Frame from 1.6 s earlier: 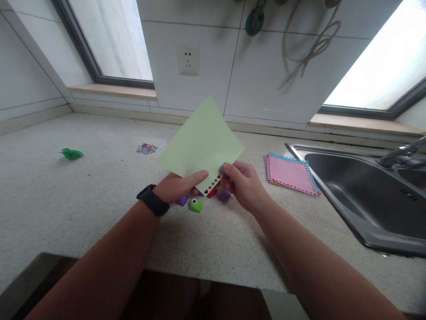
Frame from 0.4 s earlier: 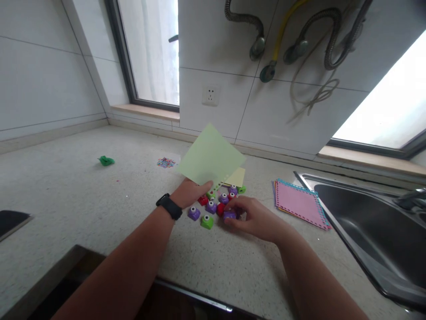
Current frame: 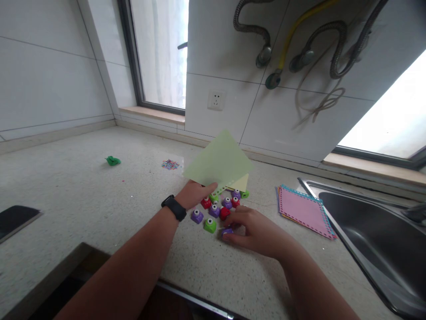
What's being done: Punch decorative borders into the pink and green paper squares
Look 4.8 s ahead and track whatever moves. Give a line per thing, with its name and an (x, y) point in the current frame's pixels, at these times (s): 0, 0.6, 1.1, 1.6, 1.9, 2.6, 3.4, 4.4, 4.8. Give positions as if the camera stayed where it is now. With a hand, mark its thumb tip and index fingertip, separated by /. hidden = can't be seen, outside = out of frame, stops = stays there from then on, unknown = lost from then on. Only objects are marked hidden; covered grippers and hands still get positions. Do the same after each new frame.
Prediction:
light green paper square: (218, 162) (220, 163) (214, 156) (206, 151) (207, 152) (211, 153) (212, 162) (215, 170) (219, 169)
green craft punch: hidden hidden (217, 190) (217, 190) (217, 190) (249, 175) (288, 180) (274, 181) (267, 182)
left hand: (218, 183)/(220, 176) (217, 182)/(216, 183) (214, 177)/(213, 177) (211, 171)/(210, 172) (209, 171)/(209, 174) (213, 174)/(210, 183) (218, 181)/(211, 191) (219, 184)/(209, 196) (219, 184)/(212, 192)
right hand: (226, 238)/(225, 231) (224, 231)/(225, 233) (231, 210)/(227, 213) (227, 196)/(221, 189) (224, 190)/(221, 182) (250, 178)/(254, 175) (264, 190)/(281, 178) (257, 189)/(264, 179) (257, 186)/(257, 185)

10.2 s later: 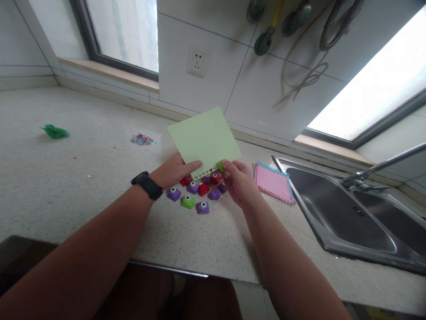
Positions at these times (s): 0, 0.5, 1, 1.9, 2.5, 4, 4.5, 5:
light green paper square: (204, 142) (205, 143) (205, 142) (200, 136) (199, 133) (210, 142) (216, 140) (222, 136)
green craft punch: (220, 166) (221, 166) (221, 166) (225, 166) (212, 183) (210, 187) stops
left hand: (205, 163)/(209, 157) (204, 163)/(209, 157) (205, 163)/(209, 160) (195, 154)/(200, 152) (191, 149)/(196, 148) (197, 156)/(200, 160) (197, 154)/(198, 161) (191, 144)/(200, 162)
right hand: (222, 161)/(224, 169) (222, 161)/(224, 169) (221, 161)/(227, 169) (227, 160)/(223, 169) (209, 179)/(212, 179) (229, 159)/(226, 166) (234, 157)/(230, 165) (237, 154)/(233, 161)

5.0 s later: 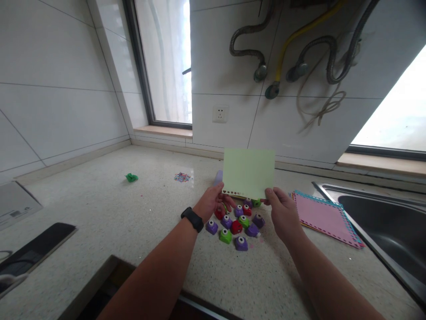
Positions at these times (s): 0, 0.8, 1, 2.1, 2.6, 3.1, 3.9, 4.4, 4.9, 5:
light green paper square: (248, 173) (237, 176) (231, 172) (208, 162) (213, 165) (215, 167) (216, 168) (218, 168) (226, 171) (229, 173)
red craft punch: (220, 212) (220, 212) (220, 212) (220, 208) (265, 186) (270, 191) (265, 191) (263, 192) (251, 196) (250, 197)
left hand: (223, 183)/(232, 197) (236, 195)/(236, 211) (234, 192)/(236, 205) (218, 179)/(220, 190) (224, 184)/(228, 198) (226, 187)/(230, 201) (228, 189)/(232, 201) (230, 190)/(233, 203) (234, 194)/(235, 207) (235, 195)/(235, 209)
right hand: (266, 189)/(264, 195) (259, 192)/(254, 197) (260, 192)/(255, 193) (221, 213)/(221, 211) (274, 188)/(267, 180) (273, 200)/(282, 186) (269, 198)/(274, 187) (267, 198)/(270, 189) (258, 196)/(252, 198) (258, 195)/(252, 201)

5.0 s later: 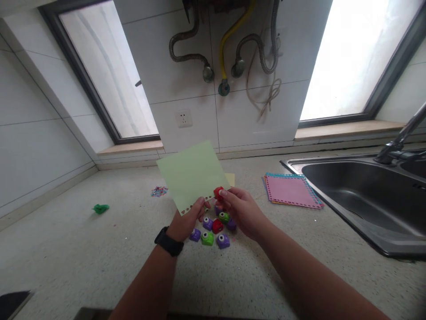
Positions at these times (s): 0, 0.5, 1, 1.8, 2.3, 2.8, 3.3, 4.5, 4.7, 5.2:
light green paper square: (193, 176) (195, 178) (196, 177) (196, 177) (197, 178) (196, 179) (183, 174) (188, 175) (189, 175) (156, 174)
red craft punch: (219, 193) (217, 197) (216, 199) (217, 198) (217, 198) (220, 195) (235, 185) (235, 183) (235, 184) (221, 197)
left hand: (203, 196)/(207, 209) (206, 198)/(209, 210) (208, 199)/(208, 214) (208, 200)/(210, 211) (207, 199)/(210, 211) (206, 198)/(211, 209) (197, 192)/(203, 202) (199, 194)/(205, 204) (199, 194)/(206, 204) (177, 185)/(183, 191)
right hand: (220, 191)/(218, 197) (217, 194)/(217, 200) (215, 197)/(215, 200) (215, 194)/(215, 202) (215, 194)/(215, 201) (220, 189)/(219, 197) (237, 177)/(233, 185) (236, 178)/(234, 186) (240, 176)/(231, 184) (215, 201)/(215, 197)

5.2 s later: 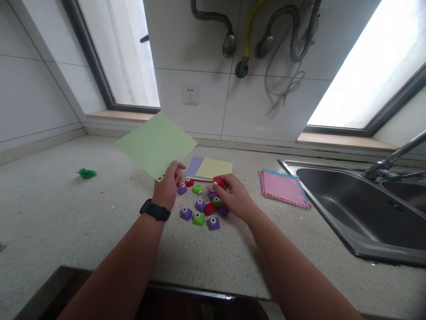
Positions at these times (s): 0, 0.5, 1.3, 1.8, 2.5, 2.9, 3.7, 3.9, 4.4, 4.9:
light green paper square: (157, 145) (154, 146) (157, 147) (179, 151) (182, 150) stops
red craft punch: (219, 182) (201, 194) stops
red craft punch: (189, 182) (189, 182) (204, 165) (243, 166) (247, 168) (245, 166) (235, 168) (235, 169) stops
left hand: (178, 161)/(184, 169) (174, 161)/(180, 168) (175, 161)/(183, 169) (194, 171)/(199, 183) (196, 173)/(200, 184) stops
right hand: (214, 185)/(214, 181) (199, 193)/(199, 196) (205, 162)/(206, 164) (234, 177)/(241, 162) (236, 174)/(239, 161) (247, 165)/(241, 163) (237, 170)/(232, 165) (237, 171)/(232, 166) (233, 174)/(229, 169) (233, 173)/(230, 168)

